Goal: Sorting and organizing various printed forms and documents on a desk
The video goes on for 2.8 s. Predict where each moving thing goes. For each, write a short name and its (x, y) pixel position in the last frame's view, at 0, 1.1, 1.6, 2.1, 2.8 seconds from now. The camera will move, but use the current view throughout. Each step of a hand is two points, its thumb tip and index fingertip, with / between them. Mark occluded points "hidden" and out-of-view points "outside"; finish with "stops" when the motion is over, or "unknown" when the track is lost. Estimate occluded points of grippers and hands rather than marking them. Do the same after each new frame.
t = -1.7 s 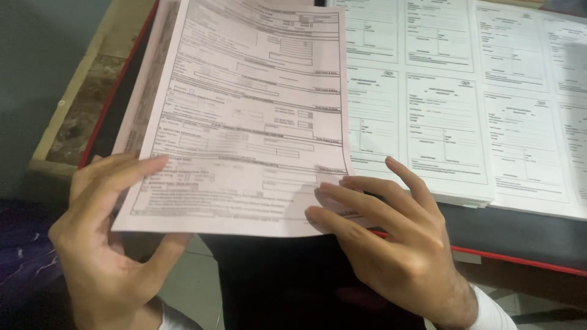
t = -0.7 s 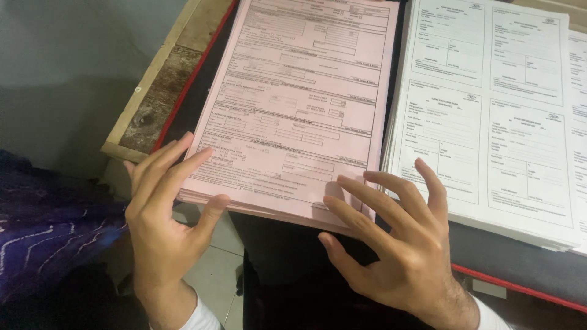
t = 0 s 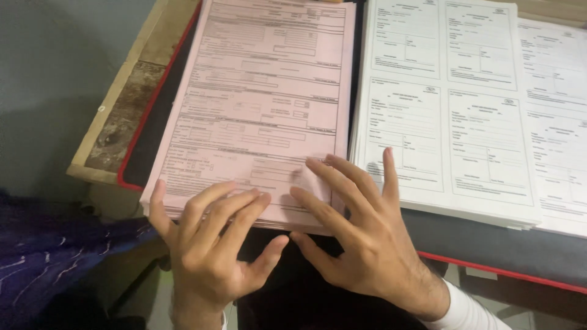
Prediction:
white four-panel form: (559, 119) (559, 119) outside outside (445, 106)
left hand: (287, 235)/(269, 202) (470, 247)/(440, 204) (467, 246)/(443, 200) (458, 242)/(443, 197) (402, 206)/(409, 195)
right hand: (293, 231)/(293, 190) (551, 217)/(566, 181) outside outside (499, 222)/(509, 206)

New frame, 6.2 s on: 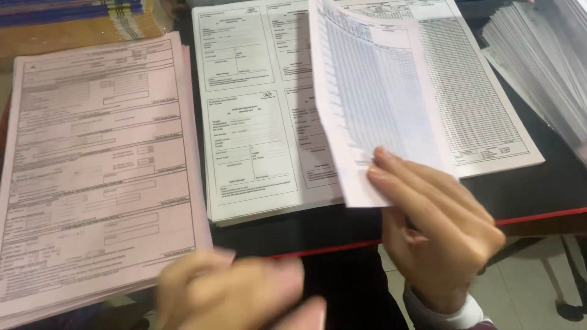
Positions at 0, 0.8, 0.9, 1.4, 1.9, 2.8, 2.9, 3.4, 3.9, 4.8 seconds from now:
pink grid sheet: (381, 101) (17, 225) outside outside outside (4, 210) stops
left hand: (317, 299)/(333, 308) outside outside outside outside outside outside outside outside outside
right hand: (392, 171)/(372, 175) outside outside outside outside outside outside outside outside outside

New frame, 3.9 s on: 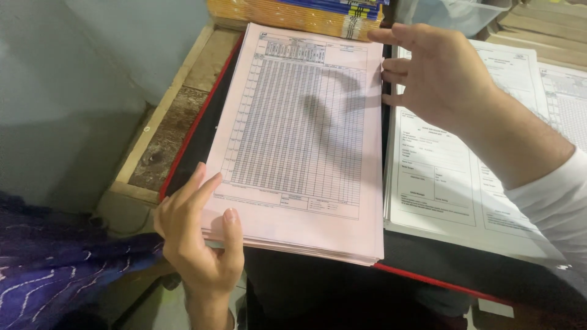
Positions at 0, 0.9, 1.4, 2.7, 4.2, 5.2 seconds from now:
left hand: (228, 209)/(219, 181) (244, 203)/(223, 170) (248, 207)/(222, 173) (296, 244)/(284, 205) (343, 227)/(311, 200) outside
right hand: (393, 32)/(383, 36) (300, 128)/(292, 100) (257, 91)/(227, 92) (295, 102)/(281, 59) (441, 324)/(413, 242) outside

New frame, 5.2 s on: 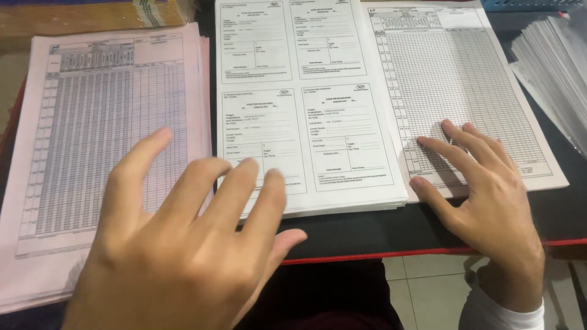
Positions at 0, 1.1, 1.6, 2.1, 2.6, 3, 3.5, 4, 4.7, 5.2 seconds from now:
white grid sheet: (449, 92) (449, 92) (458, 90) (459, 85) (313, 97) (303, 99) (305, 94) (303, 93) (301, 93) (307, 96)
left hand: (301, 220)/(265, 184) (267, 115)/(264, 90) (264, 113)/(261, 91) (254, 80)/(239, 58) (255, 72)/(231, 31) (243, 85)/(233, 27) (254, 79)/(238, 51) (254, 84)/(238, 56) (266, 98)/(240, 61) (265, 95)/(240, 59)
right hand: (414, 183)/(421, 141) (413, 184)/(419, 141) (477, 168)/(489, 117) (506, 146)/(497, 133) (308, 188)/(287, 169) (340, 208)/(364, 135) (346, 201)/(364, 145) (348, 191)/(358, 153) (355, 194)/(358, 155) (415, 167)/(428, 127)

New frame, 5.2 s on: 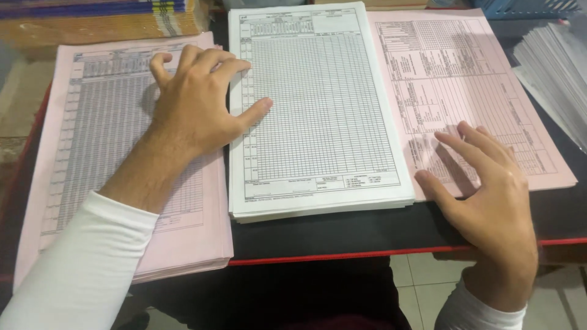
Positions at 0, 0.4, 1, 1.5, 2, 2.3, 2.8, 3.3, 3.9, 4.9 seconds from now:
pink form with lined table: (459, 99) (475, 99) (440, 107) (183, 126) (171, 119) (165, 130) (173, 136) (175, 136) stops
left hand: (269, 103)/(247, 69) (269, 103)/(246, 69) (259, 72)/(249, 29) (168, 100)/(152, 44) (100, 129)/(110, 102) (107, 139)/(87, 108) (115, 143)/(111, 108) (118, 140)/(115, 108) (117, 240)/(124, 197) (177, 229)/(136, 201)
right hand: (422, 176)/(437, 135) (486, 178)/(494, 124) (452, 163)/(440, 173) (225, 187)/(208, 199) (242, 196)/(229, 206) (220, 219)/(207, 225) (247, 215)/(240, 196) (248, 223)/(239, 202) (250, 226)/(236, 203) (251, 219)/(242, 192)

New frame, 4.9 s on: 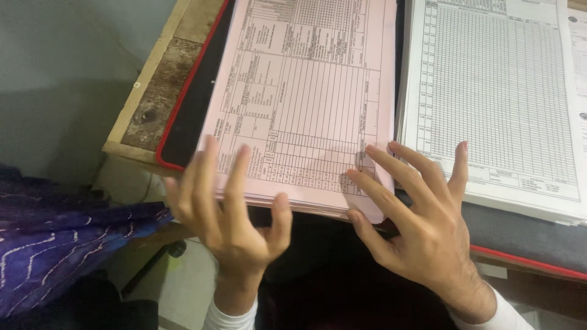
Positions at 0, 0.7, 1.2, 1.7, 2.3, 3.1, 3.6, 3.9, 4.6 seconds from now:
left hand: (280, 194)/(245, 152) (235, 123)/(211, 64) (261, 3)/outside (271, 39)/outside (270, 35)/outside unknown
right hand: (349, 205)/(351, 174) (424, 108)/(404, 61) outside (345, 61)/(332, 4) (349, 267)/(326, 187) outside (563, 216)/outside (568, 213)/(586, 178) (561, 214)/(578, 174)

